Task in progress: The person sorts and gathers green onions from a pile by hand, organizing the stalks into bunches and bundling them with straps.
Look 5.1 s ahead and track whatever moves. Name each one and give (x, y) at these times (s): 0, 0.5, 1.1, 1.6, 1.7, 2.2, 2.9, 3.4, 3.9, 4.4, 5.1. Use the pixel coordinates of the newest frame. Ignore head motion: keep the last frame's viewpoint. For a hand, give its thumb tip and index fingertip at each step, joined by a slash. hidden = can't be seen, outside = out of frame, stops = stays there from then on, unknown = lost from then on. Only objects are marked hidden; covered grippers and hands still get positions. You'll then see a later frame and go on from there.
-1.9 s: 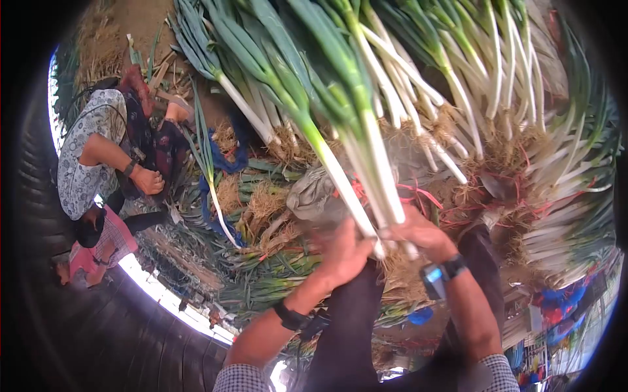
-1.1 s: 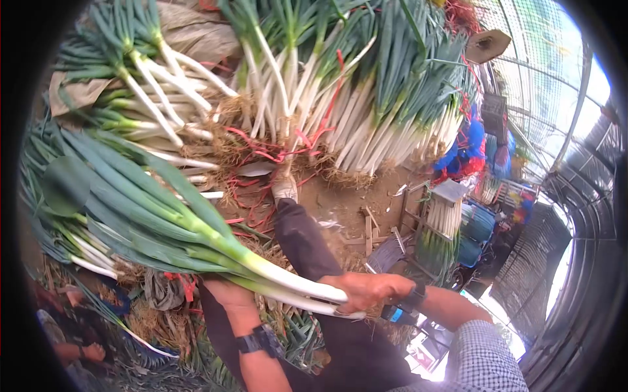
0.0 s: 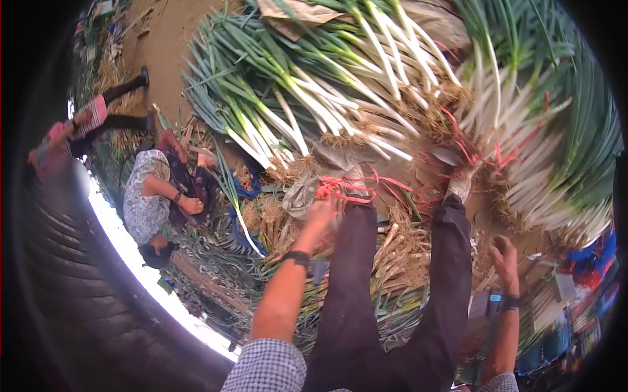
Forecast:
grey woven sack: (306, 191) (306, 191) (306, 191) (306, 191) (306, 191) (306, 191) (312, 192) (292, 205) (289, 193) stops
tangle of red straps: (339, 190) (339, 190) (339, 190) (339, 190) (339, 190) (339, 190) (339, 190) (339, 190) (339, 190) (322, 171) (306, 233)
green leaf scrap: hidden hidden (290, 143) (290, 152) (286, 161) (270, 285) hidden hidden hidden hidden hidden
left hand: (332, 202)/(332, 206) (279, 151)/(270, 146) (279, 166)/(278, 167) (292, 156)/(290, 159) (290, 170)/(289, 169) (267, 305)/(265, 299) (292, 215)/(291, 219) (240, 253)/(239, 254) (327, 195)/(322, 187) (343, 188)/(341, 195) (286, 244)/(289, 242)
right hand: (492, 248)/(496, 239) (382, 217)/(387, 209) (379, 214)/(384, 209) (382, 216)/(387, 210) (380, 213)/(386, 208) (379, 205)/(382, 203) (381, 207)/(385, 204) (387, 208)/(391, 202) (383, 207)/(387, 203) (387, 207)/(392, 201) (384, 209)/(387, 204)

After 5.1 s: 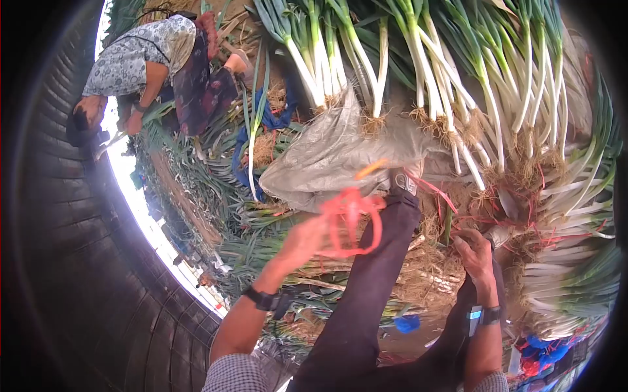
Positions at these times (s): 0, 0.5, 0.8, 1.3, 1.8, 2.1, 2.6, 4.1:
tangle of red straps: (350, 220) (284, 159) stops
handful of green onions: (299, 47) (299, 47) (299, 47) (299, 47) (304, 48) (295, 48) (363, 35) (379, 29)
small bunch of green onions: hidden hidden hidden hidden (336, 57) (336, 57) (336, 57) (323, 61)
left hand: (322, 227)/(323, 223) (299, 210)/(294, 199) (328, 126)/(322, 114) (354, 123)/(354, 122) (336, 99)/(324, 100) (309, 104)/(302, 103) (377, 115)/(374, 102) (354, 110)/(347, 113)
right hand: (458, 240)/(459, 234) (454, 234)/(455, 230) (459, 228)/(461, 224) (444, 224)/(446, 221) (454, 222)/(457, 217) (452, 225)/(455, 221) (445, 221)/(448, 219) (453, 227)/(458, 222)

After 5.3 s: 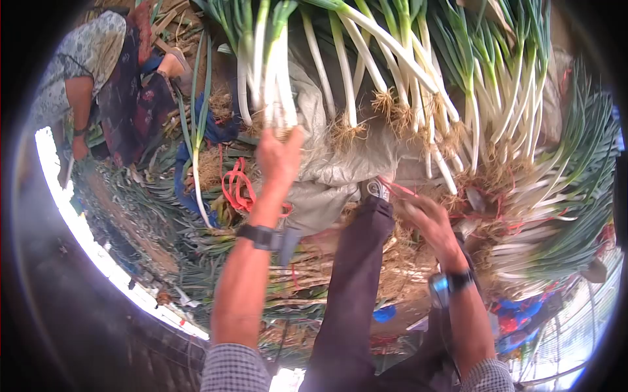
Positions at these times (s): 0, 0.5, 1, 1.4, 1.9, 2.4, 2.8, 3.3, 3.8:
small bunch of green onions: (275, 54) (296, 53) (370, 100) (375, 109) (375, 112) (371, 119) (384, 123) (409, 151) (477, 225)
single green onion: hidden hidden (263, 58) (272, 50) (255, 36) (375, 114) (386, 119) (415, 147) (497, 229)
left hand: (298, 127)/(278, 130) (334, 166)/(313, 139) (299, 172)/(290, 152) (289, 111)/(287, 112) (249, 113)/(247, 112) (387, 202)/(386, 195) (315, 148)/(310, 139) (347, 194)/(344, 180) (410, 238)/(412, 238)
right hand: (412, 208)/(405, 202) (327, 123)/(318, 117) (431, 199)/(426, 198) (428, 211)/(424, 208) (422, 198)/(415, 192) (408, 216)/(404, 193) (420, 215)/(415, 196) (433, 261)/(429, 246) (465, 322)/(454, 300)

